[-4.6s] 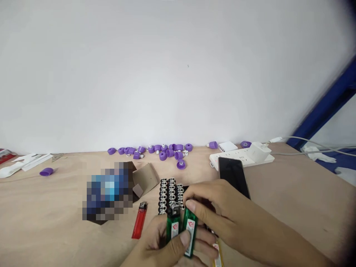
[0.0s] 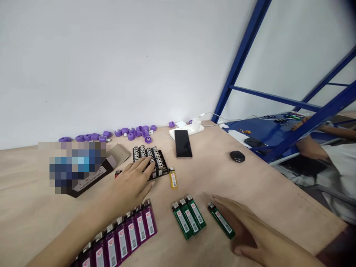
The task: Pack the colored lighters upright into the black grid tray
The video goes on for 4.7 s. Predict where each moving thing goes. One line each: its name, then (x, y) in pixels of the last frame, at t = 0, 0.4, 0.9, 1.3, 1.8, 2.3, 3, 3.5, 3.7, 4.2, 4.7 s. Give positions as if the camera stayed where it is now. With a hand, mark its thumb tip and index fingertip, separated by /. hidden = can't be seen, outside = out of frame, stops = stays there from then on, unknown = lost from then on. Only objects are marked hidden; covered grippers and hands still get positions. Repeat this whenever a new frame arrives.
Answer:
green lighter: (221, 220) (229, 226) (204, 210) (199, 208) (190, 179) (131, 155) (162, 139) (157, 145) (156, 144) (154, 146) (154, 148)
green lighter: (196, 212) (196, 212) (196, 212) (193, 208) (192, 188) (139, 169) (152, 166) stops
left hand: (153, 180)/(155, 163) (152, 180)/(155, 163) (153, 178)/(156, 162) (151, 177)/(155, 163) (153, 178)/(158, 162) (132, 150)/(139, 153) (157, 160)/(161, 151) (156, 158)/(161, 151) (156, 159)/(161, 152) (157, 155)/(162, 150) (157, 155)/(162, 151)

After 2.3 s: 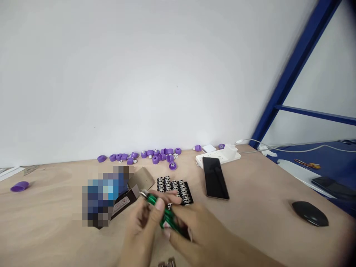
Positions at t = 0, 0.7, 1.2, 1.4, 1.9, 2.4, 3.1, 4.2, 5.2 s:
green lighter: (159, 207) (190, 172) (183, 177) (182, 177) (180, 178) (179, 180) (184, 176) hidden hidden
green lighter: (166, 223) (179, 210) (180, 211) (179, 211) (181, 209) (180, 209) (176, 200) (185, 174) (181, 177)
left hand: (160, 197)/(166, 199) (184, 200)/(188, 187) (183, 199)/(189, 188) (183, 199)/(188, 189) (185, 196)/(191, 189) (185, 196)/(191, 189) (176, 205)/(186, 201) (186, 195)/(190, 185) (185, 195)/(189, 185)
right hand: (168, 229)/(169, 234) (186, 169)/(190, 171) (183, 175)/(179, 177) (182, 175)/(180, 178) (181, 177)/(181, 181) (183, 178)/(180, 182) (181, 200)/(185, 202) (188, 170)/(186, 172) (186, 175)/(184, 176)

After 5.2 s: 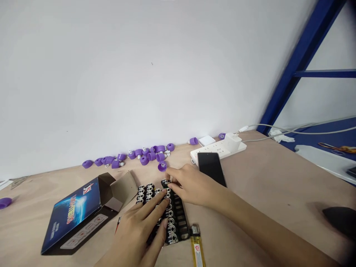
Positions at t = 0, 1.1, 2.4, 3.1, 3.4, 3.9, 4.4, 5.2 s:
left hand: (165, 217)/(173, 198) (165, 217)/(172, 198) (165, 222)/(172, 202) outside unknown
right hand: (171, 183)/(169, 183) (174, 186)/(173, 190) (175, 185)/(173, 192) unknown

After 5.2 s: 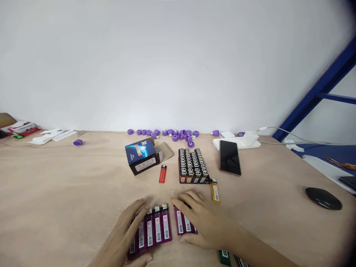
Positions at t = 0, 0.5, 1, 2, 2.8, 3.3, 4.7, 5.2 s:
purple lighter: (195, 222) (199, 223) (217, 219) (226, 243) (218, 228) (213, 177) (208, 181) (208, 181)
purple lighter: (187, 221) (192, 222) (208, 219) (214, 242) (205, 227) (204, 226) (212, 206) (214, 170)
purple lighter: (179, 220) (182, 221) (199, 226) hidden hidden (212, 235) hidden (186, 195)
bunch of three purple lighters: (140, 236) (150, 241) (146, 229) (146, 229) (146, 229) (146, 229) (146, 229) hidden
left hand: (149, 252)/(148, 209) (159, 232)/(166, 214) (201, 249)/(202, 200) outside/(206, 199) (215, 231)/(211, 214) (212, 219)/(210, 226) (219, 212)/(216, 214) (194, 195)/(196, 173)
right hand: (181, 246)/(170, 202) (184, 245)/(175, 201) (214, 237)/(198, 197) (214, 264)/(209, 209) (217, 220)/(216, 217) (212, 172)/(211, 170) (220, 188)/(219, 191) (213, 167)/(213, 170)

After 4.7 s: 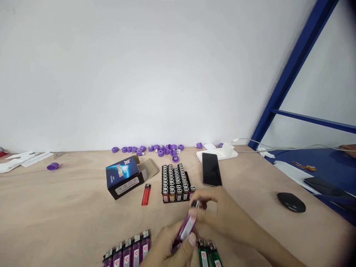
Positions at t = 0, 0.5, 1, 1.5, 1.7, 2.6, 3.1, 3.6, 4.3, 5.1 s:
purple lighter: (187, 226) (195, 185) (189, 188) (189, 191) (189, 191) hidden hidden hidden hidden hidden
purple lighter: hidden (167, 216) (163, 218) (161, 217) (162, 215) (186, 198) (177, 235) (181, 233) (185, 232) outside
bunch of three purple lighters: (117, 257) hidden hidden hidden hidden (123, 261) outside outside outside outside
left hand: (195, 232)/(196, 234) (176, 216)/(178, 190) (171, 216)/(176, 193) (169, 216)/(175, 192) (171, 217)/(175, 191) outside/(148, 213) outside/(105, 234) outside/(119, 235) outside/(129, 226) outside/(157, 233)
right hand: (193, 206)/(193, 208) (193, 182)/(194, 185) (189, 184)/(183, 185) (187, 188)/(187, 193) (188, 187)/(192, 199) (191, 191)/(187, 195) (176, 224)/(174, 225) (183, 221)/(178, 216) (185, 219)/(181, 216) (169, 244)/(167, 255)

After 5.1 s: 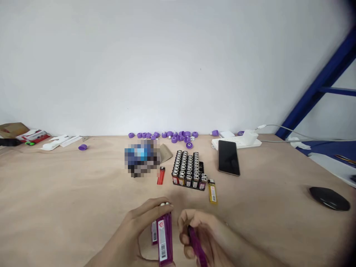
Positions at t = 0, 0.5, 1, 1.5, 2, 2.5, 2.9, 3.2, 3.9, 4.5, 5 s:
purple lighter: (197, 246) (206, 230) (214, 216) (222, 203) (214, 189) (210, 170) (208, 172) (204, 172) stops
bunch of three purple lighters: (164, 237) (189, 217) (188, 204) (200, 205) (187, 185) (193, 198) (194, 206) (195, 207) (197, 207) (198, 206) (200, 208)
left hand: (170, 263)/(174, 208) (196, 242)/(190, 185) (207, 200)/(203, 208) (227, 214)/(206, 211) (207, 185)/(186, 203) (178, 201)/(197, 174) (178, 207)/(198, 179) (178, 209)/(198, 180) (184, 210)/(199, 176) (186, 210)/(199, 176) (189, 214)/(200, 178)
right hand: (185, 218)/(183, 227) (184, 210)/(184, 208) (205, 199)/(198, 185) (214, 187)/(206, 172) (218, 179)/(204, 167) (213, 164)/(208, 168) (211, 169)/(208, 176) (213, 178)/(202, 174) (214, 179)/(208, 179) (213, 175)/(206, 176) (211, 174)/(206, 177)

